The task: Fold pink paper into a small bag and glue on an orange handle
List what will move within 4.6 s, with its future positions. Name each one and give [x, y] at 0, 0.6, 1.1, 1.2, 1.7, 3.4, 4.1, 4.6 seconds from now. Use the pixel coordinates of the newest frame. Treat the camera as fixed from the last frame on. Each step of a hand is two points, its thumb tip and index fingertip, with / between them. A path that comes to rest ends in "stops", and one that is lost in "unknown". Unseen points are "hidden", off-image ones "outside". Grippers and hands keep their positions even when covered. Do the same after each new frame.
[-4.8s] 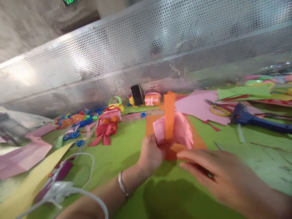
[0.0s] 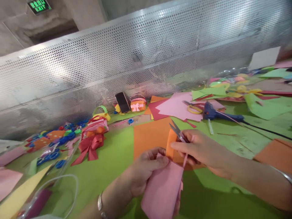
folded pink paper bag: [163, 190] [152, 180] [155, 185] [156, 186] [158, 188] [154, 179] [158, 169] [157, 156]
orange paper handle strip: [171, 144] [156, 137] [162, 141] [163, 141] [165, 143] [163, 146] [162, 140] [162, 134]
small metal thread snips: [180, 134] [171, 148] [170, 153] [169, 154] [170, 155] hidden [257, 116] [257, 116]
thin pink paper strip: [185, 160] [188, 166] [190, 172] [191, 173] [190, 174] hidden hidden hidden
left hand: [174, 160]/[166, 156] [158, 146]/[157, 150] [160, 151]/[160, 155] [161, 151]/[161, 156] [163, 154]/[163, 158] [164, 147]/[160, 153] [163, 145]/[156, 138] [163, 151]/[158, 145]
right hand: [168, 147]/[178, 149] [170, 151]/[177, 158] [165, 155]/[186, 168] [165, 156]/[187, 169] [166, 156]/[187, 167] [236, 96]/[242, 98] [159, 154]/[170, 159] [162, 138]/[168, 151]

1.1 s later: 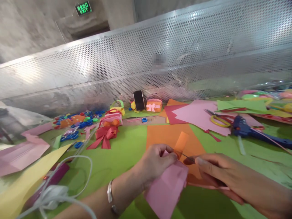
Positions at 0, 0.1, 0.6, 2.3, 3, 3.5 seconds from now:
folded pink paper bag: [167, 189] [168, 190] [170, 193] [169, 182] [174, 173] [173, 160]
orange paper handle strip: [181, 145] [182, 146] [184, 148] [183, 150] [181, 144] [181, 137]
small metal thread snips: [191, 160] [190, 161] [190, 162] hidden outside outside
left hand: [177, 155]/[177, 160] [177, 156]/[177, 161] [180, 159]/[179, 163] [185, 151]/[177, 157] [185, 149]/[172, 141] [181, 155]/[175, 148]
right hand: [187, 160]/[209, 182] [187, 161]/[210, 183] [186, 162]/[209, 181] [291, 113]/outside [176, 157]/[188, 166] [183, 142]/[186, 158]

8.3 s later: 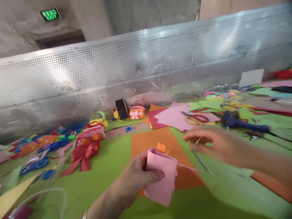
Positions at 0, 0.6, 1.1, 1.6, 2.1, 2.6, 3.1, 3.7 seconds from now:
folded pink paper bag: [162, 177] [162, 159] [163, 159] [160, 159] [162, 163] [164, 170] [171, 178] [167, 178]
orange paper handle strip: [162, 148] [166, 154] [170, 150] [167, 147] [168, 152] [166, 159] [164, 170] [160, 161]
left hand: [167, 178]/[166, 162] [162, 159]/[163, 151] [178, 186]/[159, 143] [176, 188]/[162, 142] [180, 196]/[165, 145] [159, 167]/[160, 142] [170, 173]/[169, 157] [161, 168]/[161, 152]
right hand: [189, 142]/[184, 141] [168, 160]/[170, 163] [166, 157]/[165, 160] [172, 149]/[172, 148] [171, 149]/[167, 147] [171, 150]/[175, 156] [169, 149]/[171, 155] [165, 158]/[163, 155]

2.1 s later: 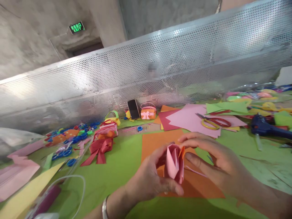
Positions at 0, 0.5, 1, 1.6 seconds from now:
folded pink paper bag: [175, 164] [177, 171] [184, 181] [179, 180]
orange paper handle strip: [182, 153] [179, 161] [176, 172] [172, 162]
left hand: [194, 201]/[178, 146] [172, 167]/[172, 143] [183, 175]/[182, 159] [172, 169]/[173, 153]
right hand: [185, 151]/[180, 148] [184, 151]/[188, 159] [183, 150]/[184, 157] [178, 159]/[175, 157]

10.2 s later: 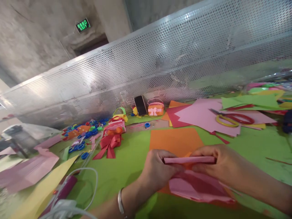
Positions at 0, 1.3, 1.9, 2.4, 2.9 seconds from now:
folded pink paper bag: [194, 176] [163, 135] [146, 133] [148, 131] [148, 131]
orange paper handle strip: [188, 161] [162, 132] [146, 131] [145, 134] [143, 137]
thin pink paper strip: hidden [219, 180] hidden hidden [193, 165]
small orange paper offcut: hidden [187, 158] [185, 158] [229, 147] [229, 147]
left hand: [187, 171]/[181, 172] [162, 146]/[157, 137] [146, 135]/[141, 131] [181, 153]/[174, 145] [198, 174]/[188, 177]
right hand: [189, 166]/[190, 169] [206, 120]/[205, 127] [190, 158]/[191, 165] [200, 177]/[188, 175] [197, 187]/[210, 206]

